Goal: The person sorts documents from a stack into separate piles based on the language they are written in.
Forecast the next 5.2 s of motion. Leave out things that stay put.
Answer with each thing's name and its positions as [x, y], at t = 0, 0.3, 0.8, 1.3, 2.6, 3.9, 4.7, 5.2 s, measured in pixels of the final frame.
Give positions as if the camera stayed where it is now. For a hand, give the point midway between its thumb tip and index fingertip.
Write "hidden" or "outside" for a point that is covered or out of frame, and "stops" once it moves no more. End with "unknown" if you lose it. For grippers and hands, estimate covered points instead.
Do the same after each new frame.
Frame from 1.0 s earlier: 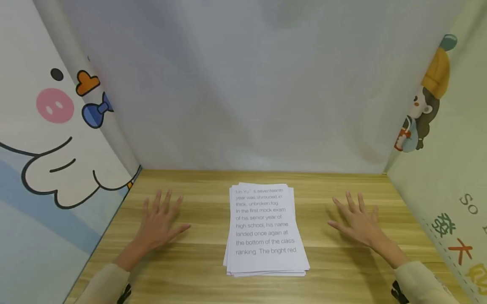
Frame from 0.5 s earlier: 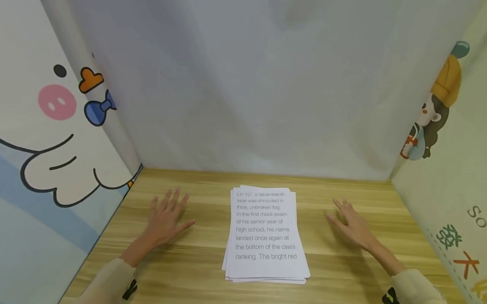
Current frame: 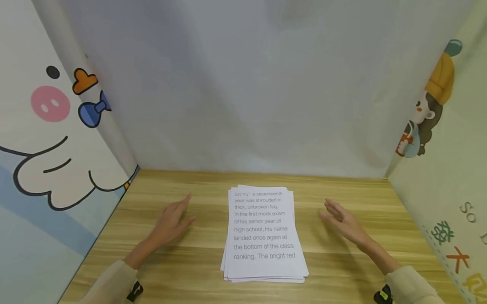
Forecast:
left hand: [193, 203] [201, 205] [220, 218] [226, 217] [230, 218] stops
right hand: [318, 203] [311, 208] [298, 218] [291, 218] stops

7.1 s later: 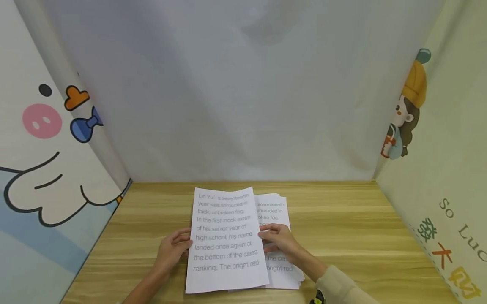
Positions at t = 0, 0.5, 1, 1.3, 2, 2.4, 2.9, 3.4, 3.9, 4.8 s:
white sheet with English text: [225, 236] [213, 235] [194, 233] [180, 232] [174, 234] stops
left hand: [192, 231] [181, 229] [163, 225] [152, 224] [145, 227] [140, 228] [142, 224] [165, 219] [182, 220] [219, 234]
right hand: [255, 227] [244, 226] [226, 224] [213, 224] [205, 226] [207, 227] [216, 224] [245, 222] [273, 224] [288, 230]

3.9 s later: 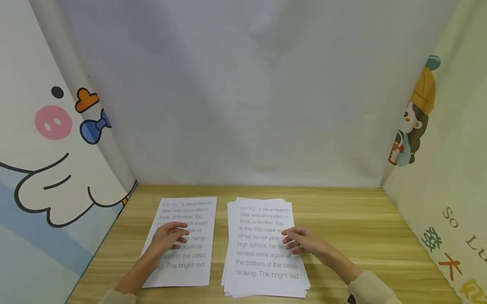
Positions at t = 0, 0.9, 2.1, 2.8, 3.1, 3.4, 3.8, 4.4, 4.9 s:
white sheet with English text: [265, 244] [265, 244] [267, 247] [266, 246] [263, 245] [259, 244] [249, 241] [236, 235] [222, 230]
left hand: [186, 223] [224, 238] [229, 240] [229, 242] [226, 241] [222, 240] [212, 238] [203, 231] [189, 229]
right hand: [279, 229] [294, 236] [292, 237] [290, 237] [289, 236] [285, 237] [276, 233] [264, 228] [251, 222]

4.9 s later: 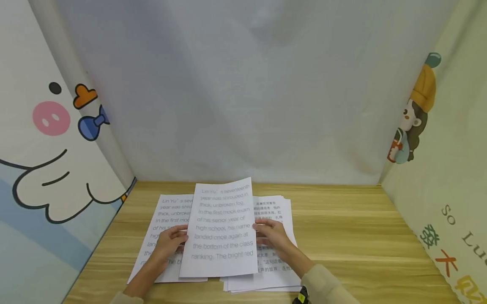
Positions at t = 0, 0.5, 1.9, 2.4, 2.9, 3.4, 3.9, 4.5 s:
white sheet with English text: [221, 227] [211, 224] [180, 229] [178, 233] stops
left hand: [188, 226] [178, 225] [147, 226] [146, 229] [140, 228] [166, 227] [192, 225] [216, 232]
right hand: [250, 219] [240, 217] [212, 224] [210, 226] [217, 228] [239, 226] [269, 223] [288, 226]

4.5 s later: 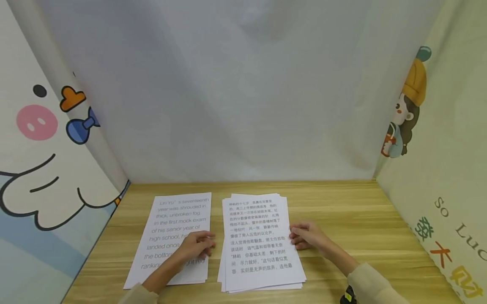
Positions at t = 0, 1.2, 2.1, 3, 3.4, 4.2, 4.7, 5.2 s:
white sheet with Chinese text: [259, 240] [258, 239] [258, 239] [272, 230] [283, 224] [311, 222] [331, 223] [337, 228]
left hand: [213, 233] [222, 232] [225, 234] [238, 226] [248, 222] [276, 219] [294, 220] [300, 224]
right hand: [285, 224] [284, 225] [282, 228] [297, 222] [307, 219] [333, 217] [351, 217] [354, 220]

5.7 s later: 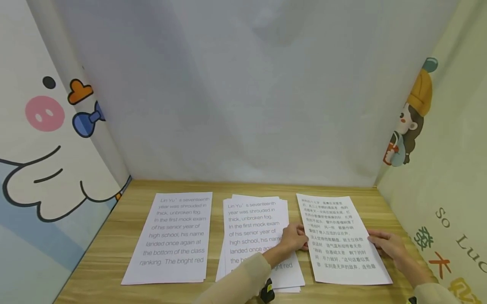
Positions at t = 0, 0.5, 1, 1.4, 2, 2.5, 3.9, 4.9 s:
left hand: [301, 230] [297, 227] [287, 223] [265, 218] [228, 221] [220, 231] [225, 232] [222, 229]
right hand: [356, 230] [361, 230] [354, 225] [331, 221] [302, 227] [290, 233] [287, 237] [283, 237]

